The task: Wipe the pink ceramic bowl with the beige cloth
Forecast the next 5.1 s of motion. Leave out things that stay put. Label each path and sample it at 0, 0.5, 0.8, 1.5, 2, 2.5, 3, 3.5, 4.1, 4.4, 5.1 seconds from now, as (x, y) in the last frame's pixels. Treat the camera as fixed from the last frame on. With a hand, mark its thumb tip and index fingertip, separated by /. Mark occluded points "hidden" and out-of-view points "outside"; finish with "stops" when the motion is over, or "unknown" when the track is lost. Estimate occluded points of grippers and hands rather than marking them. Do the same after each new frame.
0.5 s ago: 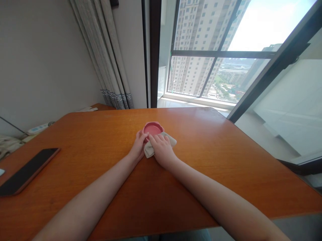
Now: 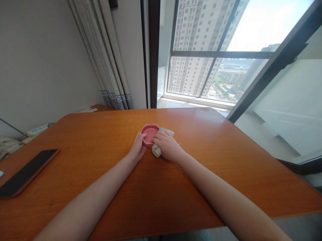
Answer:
pink ceramic bowl: (150, 135) (149, 136) (144, 133) (150, 134) (155, 138) (153, 134) (146, 135) (153, 140) (152, 137) (146, 133) (150, 133)
beige cloth: (162, 141) (164, 139) (154, 147) (162, 142) (169, 137) (166, 137) (159, 141) (167, 138) (166, 135) (157, 144) hidden
left hand: (147, 134)/(149, 129) (144, 132)/(147, 127) (141, 130)/(146, 126) (145, 133)/(145, 131) (152, 134)/(152, 129) (151, 134)/(151, 130) (141, 131)/(144, 129) (147, 132)/(150, 130) (145, 133)/(147, 130) (140, 132)/(142, 129) (144, 132)/(143, 129)
right hand: (154, 146)/(152, 145) (164, 133)/(169, 117) (150, 147)/(152, 129) (159, 134)/(165, 123) (163, 135)/(161, 124) (162, 134)/(164, 121) (153, 140)/(157, 124) (162, 134)/(158, 123) (167, 127)/(163, 125) (157, 134)/(153, 134) unknown

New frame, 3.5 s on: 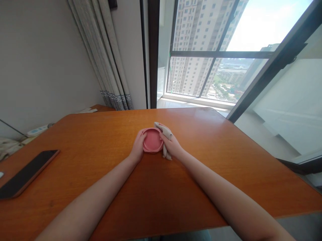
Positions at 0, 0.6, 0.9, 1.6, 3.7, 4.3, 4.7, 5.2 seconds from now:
pink ceramic bowl: (152, 140) (151, 137) (145, 133) (150, 133) (142, 133) (160, 132) (182, 129) (201, 126)
beige cloth: (167, 139) (166, 135) (157, 144) hidden (160, 145) (162, 150) (163, 147) (163, 148)
left hand: (147, 133)/(149, 130) (145, 133)/(146, 130) (139, 132)/(142, 129) (144, 133)/(142, 129) (133, 131)/(137, 128) (143, 131)/(145, 127) (166, 160)/(167, 154) (163, 156)/(164, 157)
right hand: (161, 134)/(158, 123) (167, 127)/(162, 125) (156, 134)/(153, 134) unknown

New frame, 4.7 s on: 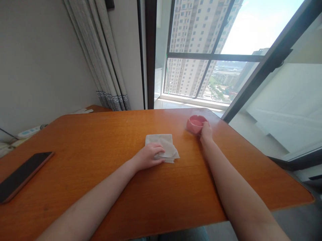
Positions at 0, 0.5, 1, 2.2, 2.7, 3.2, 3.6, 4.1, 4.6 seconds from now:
pink ceramic bowl: (179, 130) (197, 127) stops
beige cloth: (162, 147) (161, 148) (161, 148) (152, 139) (152, 142) (148, 142) (149, 140) (148, 137) (143, 138)
left hand: (164, 160)/(165, 154) (161, 156)/(162, 157) (161, 158)/(161, 157) (142, 135)/(144, 136) (131, 135)/(130, 135) (130, 134)/(126, 131) (135, 138)/(130, 129) (129, 136)/(127, 129) (128, 131)/(125, 123)

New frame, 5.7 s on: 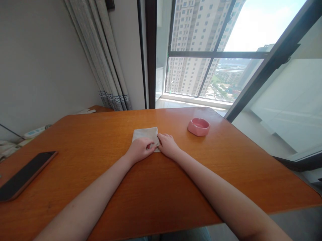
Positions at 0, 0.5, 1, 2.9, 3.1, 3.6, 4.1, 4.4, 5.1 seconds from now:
pink ceramic bowl: (199, 127) (199, 127) (199, 127) (197, 127) (198, 127) (168, 128) (147, 130) (100, 125) (95, 132)
beige cloth: (146, 137) (161, 144) (210, 152) (215, 151) stops
left hand: (155, 146)/(152, 149) (141, 135)/(143, 136) (144, 139)/(147, 140) (152, 146)/(154, 146) (151, 146)/(154, 146) (153, 145)/(154, 131) (148, 141)/(145, 140) (112, 130)/(107, 131) (107, 133)/(102, 131)
right hand: (158, 141)/(156, 138) (170, 147)/(170, 141) (210, 145)/(209, 142) (190, 129)/(197, 126) (191, 131)/(201, 128) (168, 138)/(172, 133) (158, 143)/(158, 128) (160, 145)/(158, 131) (190, 135)/(189, 133)

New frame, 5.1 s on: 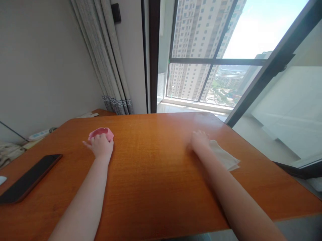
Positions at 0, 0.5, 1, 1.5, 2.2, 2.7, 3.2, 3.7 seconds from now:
beige cloth: (219, 156) (177, 155) (127, 154) (71, 171) (79, 169) stops
left hand: (112, 137)/(107, 135) (175, 167)/(177, 167) (137, 162)/(142, 161) (99, 165)/(104, 164) (162, 150)/(164, 148) (163, 150)/(165, 148) (163, 151)/(165, 149) (114, 134)/(107, 132)
right hand: (192, 140)/(191, 138) (174, 144)/(176, 143) (175, 139)/(173, 137) (171, 140)/(168, 139) (163, 147)/(157, 145) (164, 147)/(158, 146) (164, 147)/(157, 146) (161, 144)/(159, 144)

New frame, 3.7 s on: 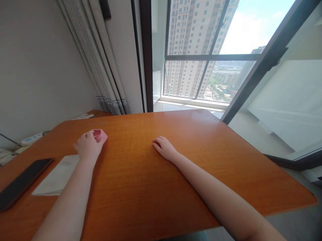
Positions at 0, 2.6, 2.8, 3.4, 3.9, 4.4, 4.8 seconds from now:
pink ceramic bowl: (96, 138) (148, 141) (148, 141) (148, 141) (146, 139) (142, 137) (141, 137)
beige cloth: (60, 175) (100, 165) (120, 157) (176, 123) (153, 144) (148, 146) (149, 146)
left hand: (106, 136)/(98, 134) (96, 154)/(98, 139) (111, 147)/(115, 129) (139, 138)/(136, 134) (142, 141)/(141, 135) (139, 143)/(137, 137) (138, 142)/(133, 134)
right hand: (154, 144)/(153, 144) (160, 136)/(156, 132) (163, 133)/(158, 130) (172, 129)/(172, 119) (154, 151)/(150, 146) (150, 149)/(147, 148) (151, 150)/(149, 149)

